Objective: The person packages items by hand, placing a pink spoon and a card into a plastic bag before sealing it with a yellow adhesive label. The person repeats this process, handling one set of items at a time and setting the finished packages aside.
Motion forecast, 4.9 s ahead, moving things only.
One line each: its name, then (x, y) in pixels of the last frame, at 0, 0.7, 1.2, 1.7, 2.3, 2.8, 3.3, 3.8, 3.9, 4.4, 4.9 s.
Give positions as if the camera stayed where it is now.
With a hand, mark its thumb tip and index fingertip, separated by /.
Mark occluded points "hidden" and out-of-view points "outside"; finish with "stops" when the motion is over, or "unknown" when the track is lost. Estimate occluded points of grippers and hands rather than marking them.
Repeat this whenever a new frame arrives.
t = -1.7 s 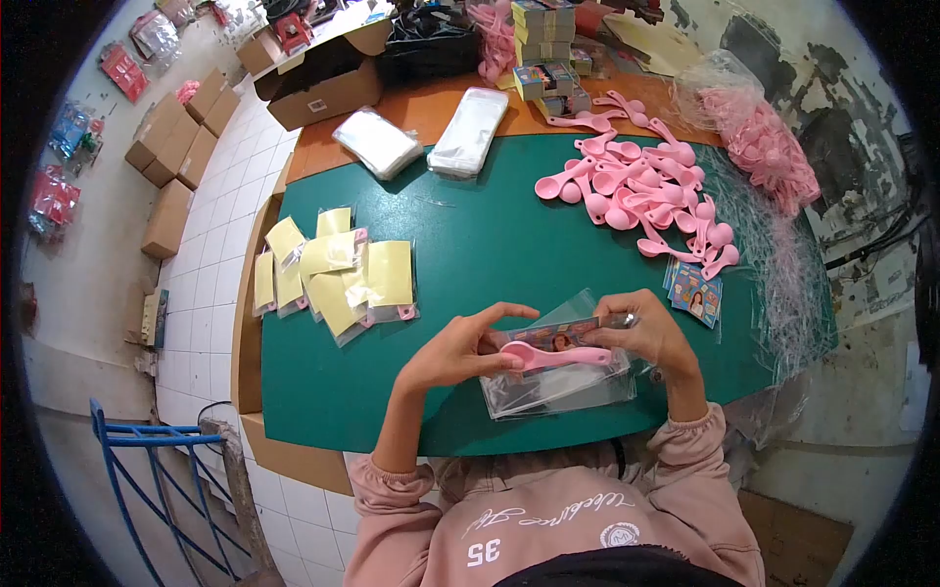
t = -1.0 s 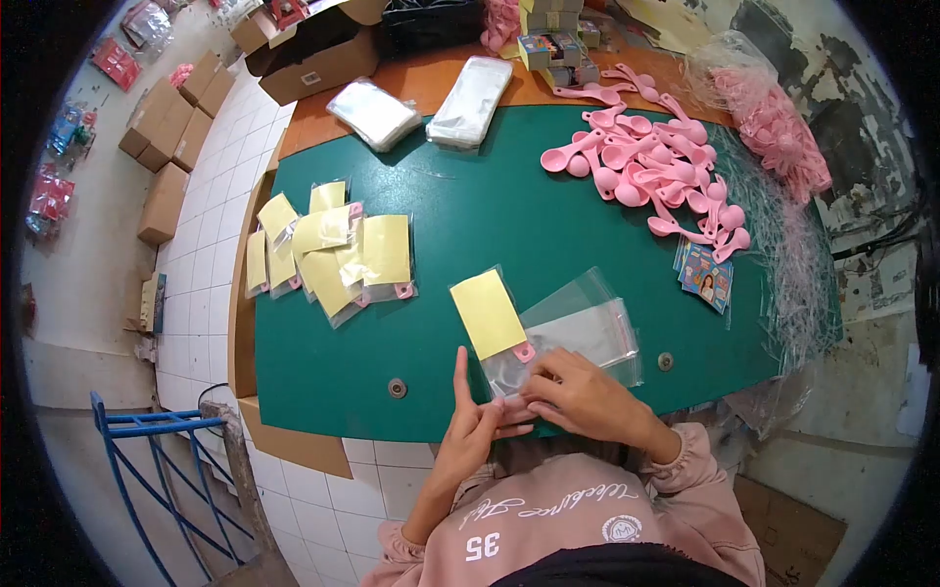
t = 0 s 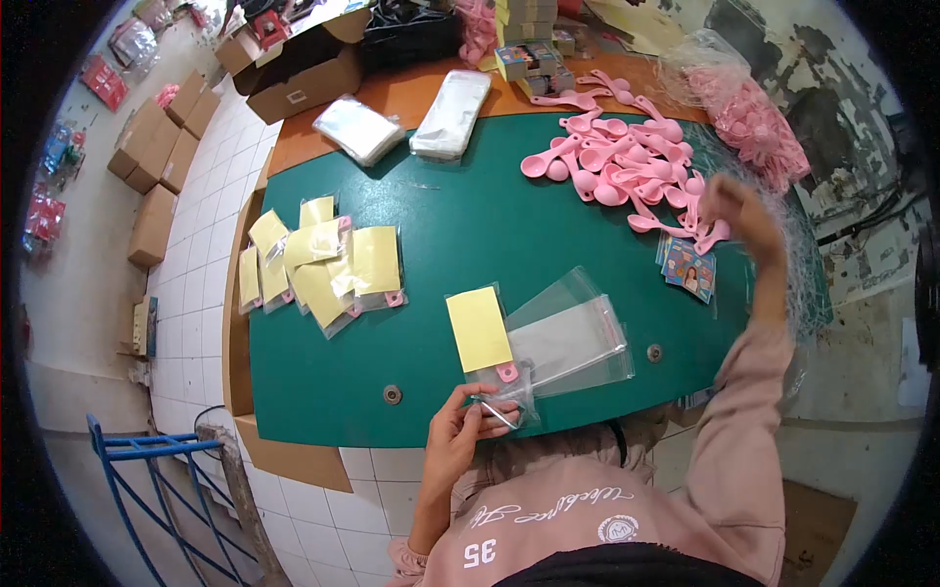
clear bag packed with spoon and card: (485, 346) (484, 346) (484, 347) (490, 349) (498, 355) (499, 354) (327, 285) (308, 272) stops
clear plastic bag: (552, 298) (552, 298) (552, 298) (552, 298) (552, 298) (552, 298) (552, 298) (550, 305) (551, 310) (547, 316) (540, 321)
pink plastic spoon: hidden hidden hidden hidden hidden hidden hidden (667, 165) (677, 192) (605, 265) (594, 295)
left hand: (479, 406)/(491, 384) (486, 411)/(494, 392) (487, 412)/(500, 402) (481, 413)/(495, 407) (502, 415)/(495, 411) (493, 408)/(482, 396) (343, 338)/(312, 306) (562, 300)/(555, 270) (556, 308)/(552, 292) (553, 295)/(551, 297) (551, 298)/(558, 292)
right hand: (709, 209)/(703, 209) (537, 410)/(529, 392) (742, 187)/(729, 174) (536, 413)/(530, 384) (538, 391)/(542, 390) (538, 381)/(535, 359) (619, 228)/(612, 211) (662, 170)/(654, 164) (698, 176)/(685, 174) (620, 268)/(609, 255) (608, 292)/(601, 283)

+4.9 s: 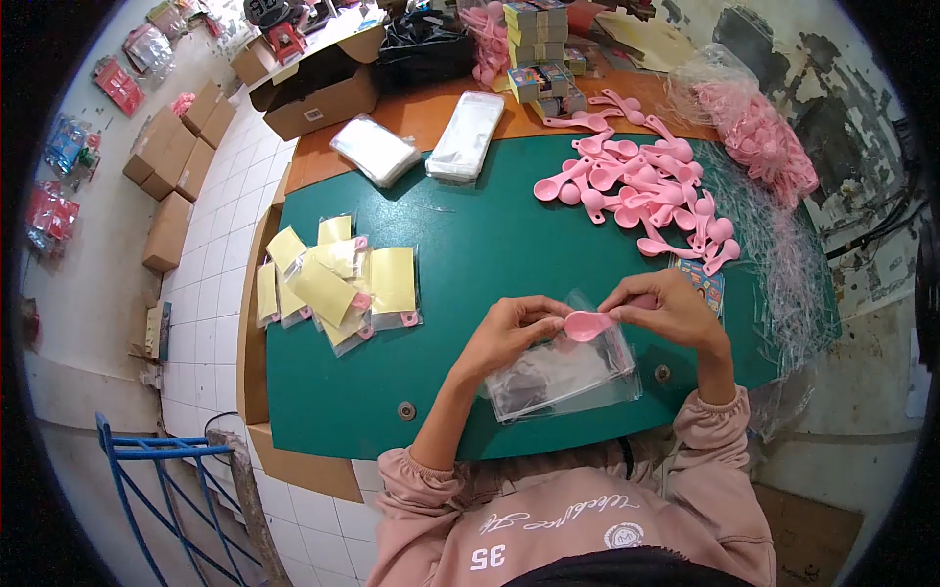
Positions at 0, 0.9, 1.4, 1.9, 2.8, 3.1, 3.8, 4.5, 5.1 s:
clear plastic bag: (551, 343) (542, 357) (548, 344) (551, 337) (568, 333) (560, 331) (507, 322) stops
pink plastic spoon: (602, 320) (527, 372) (530, 363) (527, 353) (562, 346) (555, 341) (530, 337) (528, 345) (529, 347)
picture card with yellow back: (708, 288) (708, 288) (710, 293) (616, 305) (569, 324) (559, 321) (503, 306) stops
left hand: (561, 322)/(569, 315) (566, 313)/(580, 328) (554, 301)/(572, 311) (561, 297)/(569, 314) (528, 350)/(535, 298) (516, 334)/(516, 289) (496, 385)/(482, 350) (499, 383)/(463, 339) (482, 386)/(473, 352)
right hand: (616, 317)/(610, 308) (596, 346)/(575, 334) (719, 290)/(738, 280) (633, 296)/(636, 277) (597, 321)/(600, 306) (585, 323)/(590, 320) (523, 405)/(522, 388) (533, 425)/(536, 411) (511, 411)/(511, 394)

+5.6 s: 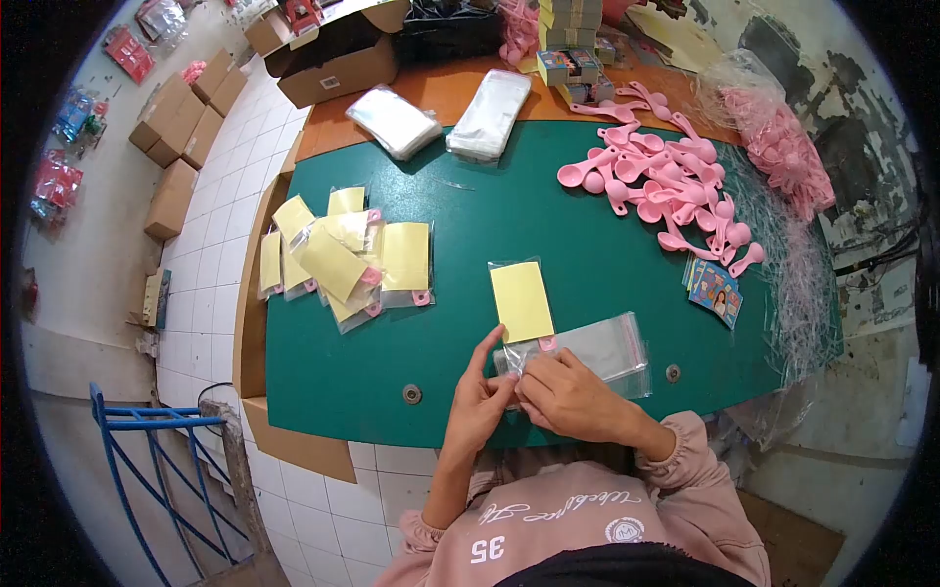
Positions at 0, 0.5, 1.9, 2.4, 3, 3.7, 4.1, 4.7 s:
clear plastic bag: (523, 316) (517, 320) (530, 339) (526, 342) (378, 280) stops
pink plastic spoon: (546, 342) (538, 346) (561, 376) (558, 379) (406, 311) stops
picture card with yellow back: (521, 301) (515, 303) (531, 335) (526, 338) (377, 276) stops
clear plastic bag: (592, 351) (592, 351) (592, 351) (592, 351) (592, 351) (582, 347) (563, 328) (557, 313)
pink plastic spoon: (686, 247) (686, 247) (686, 247) (686, 247) (682, 239) (600, 229) (628, 281) (621, 243)
left hand: (515, 375)/(500, 329) (505, 372)/(518, 354) (521, 388)/(511, 379) (527, 379)/(522, 358) (554, 320)/(550, 301) (585, 312)/(584, 308) (575, 295)/(576, 241) (565, 280)/(565, 251)
right hand: (525, 405)/(528, 392) (806, 247)/(809, 242) (567, 365)/(575, 362) (565, 369)/(563, 340) (696, 246)/(694, 234) (616, 255)/(605, 226) (640, 246)/(635, 240) (648, 223)/(647, 216)

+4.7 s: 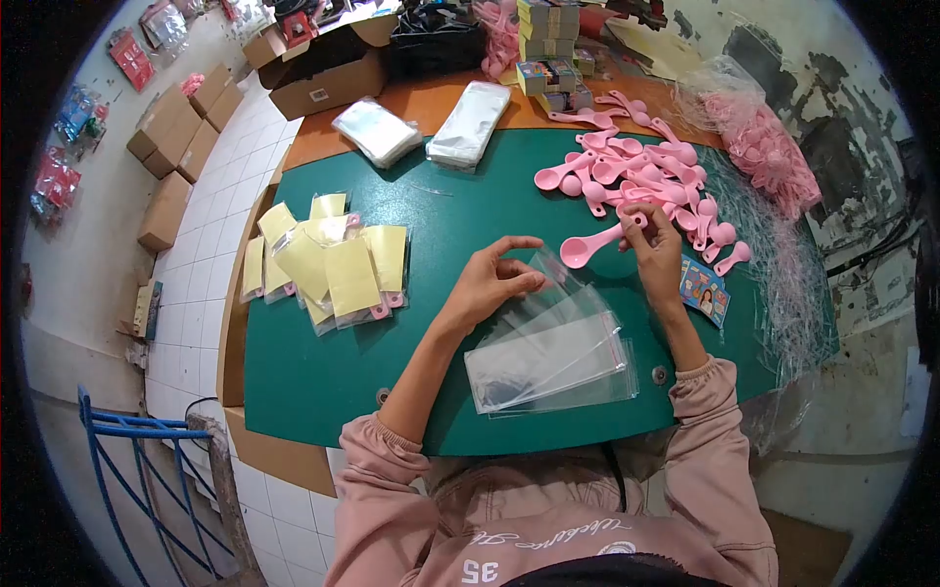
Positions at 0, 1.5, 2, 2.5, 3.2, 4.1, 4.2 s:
clear plastic bag: (526, 301) (525, 295) (525, 298) (532, 304) (500, 297) (513, 313) (515, 319)
pink plastic spoon: (598, 241) (586, 252) (580, 259) (536, 304) (483, 318) (495, 327) (501, 332)
picture card with yellow back: (705, 292) (705, 292) (705, 292) (705, 292) (709, 290) (582, 297) (578, 298)
left hand: (541, 277)/(540, 250) (541, 273)/(533, 250) (544, 276)/(540, 251) (549, 269)/(564, 295) (526, 261)/(537, 270) (545, 283)/(550, 290) (551, 289)/(558, 292)
right hand: (624, 219)/(623, 212) (618, 227)/(617, 220) (607, 239)/(609, 225) (615, 259)/(575, 252) (729, 291)/(738, 280) (592, 272)/(593, 256) (580, 274)/(584, 259)

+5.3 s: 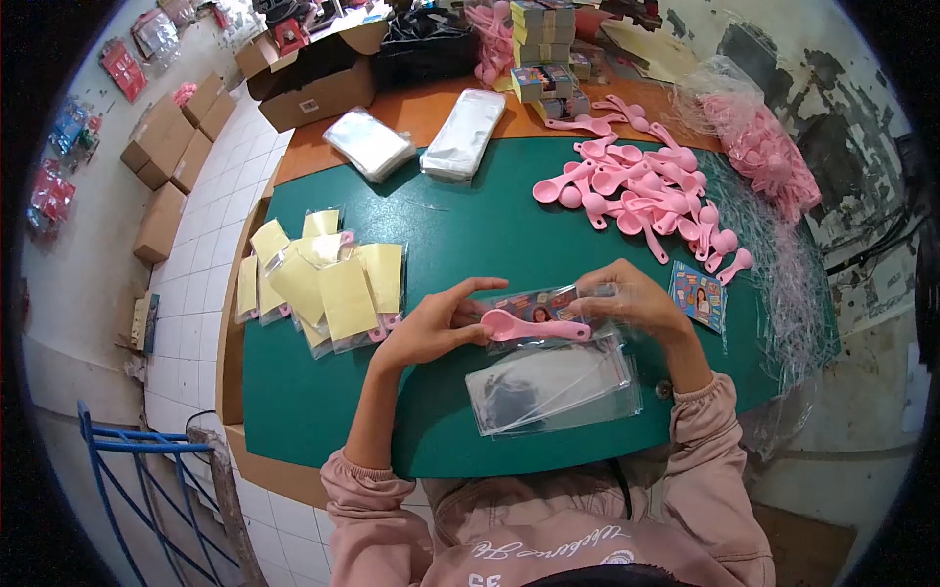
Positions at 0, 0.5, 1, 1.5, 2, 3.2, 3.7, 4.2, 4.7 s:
clear plastic bag: (540, 317) (532, 261) (531, 259) (526, 274) (529, 274) (532, 265) (523, 267) (524, 272) (519, 277)
pink plastic spoon: (533, 329) (543, 301) (551, 274) (543, 297) (546, 300) (562, 297) (554, 299) (554, 303) (556, 310)
picture card with yellow back: (538, 308) (529, 240) (529, 239) (525, 257) (526, 258) (532, 260) (522, 262) (524, 267) (519, 272)
left hand: (491, 334)/(502, 287) (501, 298)/(486, 268) (508, 305)/(496, 277) (512, 310)/(498, 271) (513, 310)/(497, 270) (525, 304)/(512, 307) (513, 298)/(505, 299) (518, 303)/(491, 255) (513, 297)/(501, 291)
right hand: (575, 316)/(576, 311) (551, 329)/(543, 303) (532, 333)/(534, 317) (529, 358)/(532, 346) (747, 219)/(743, 201) (564, 289)/(567, 292) (559, 294)/(557, 284) (560, 298)/(552, 269) (562, 299)/(559, 265)

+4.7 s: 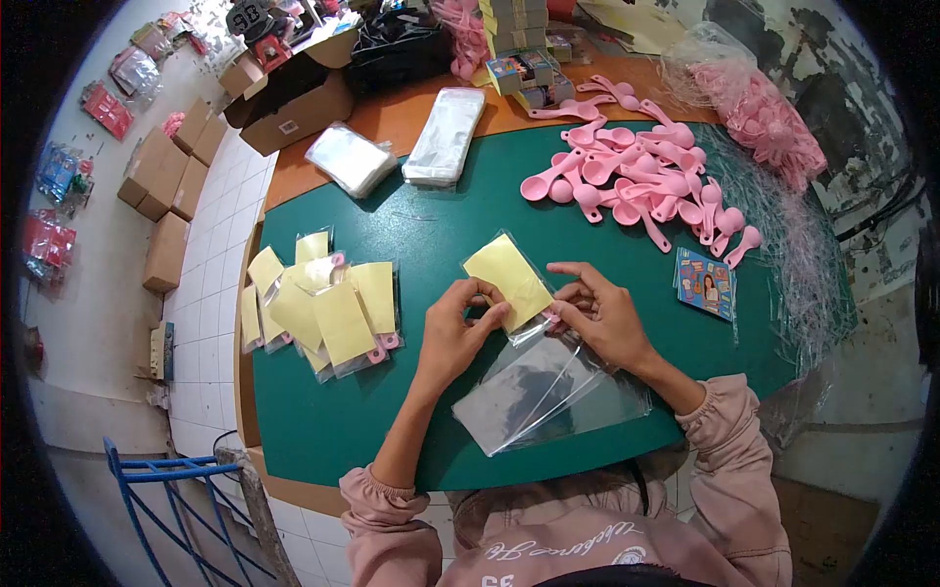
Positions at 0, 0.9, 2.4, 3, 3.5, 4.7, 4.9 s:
clear plastic bag: (510, 286) (513, 291) (334, 269) stops
pink plastic spoon: (551, 317) (550, 319) (369, 279) stops
picture card with yellow back: (508, 282) (511, 288) (331, 268) stops
clear plastic bag: (526, 392) (526, 392) (529, 368) (528, 355) (525, 354) (541, 360) (535, 344)
pink plastic spoon: hidden hidden (625, 236) (603, 302) (586, 283) (537, 364) (521, 371)
left hand: (506, 307)/(494, 301) (500, 301)/(480, 272) (551, 345)/(554, 317) (530, 320)/(536, 299) (537, 312)/(538, 298) (551, 307)/(574, 331) (543, 294)/(564, 319)
right hand: (556, 306)/(551, 269) (557, 309)/(540, 278) (662, 224)/(658, 202) (617, 265)/(617, 255) (624, 263)/(626, 246) (623, 346)/(584, 309) (645, 326)/(634, 294)

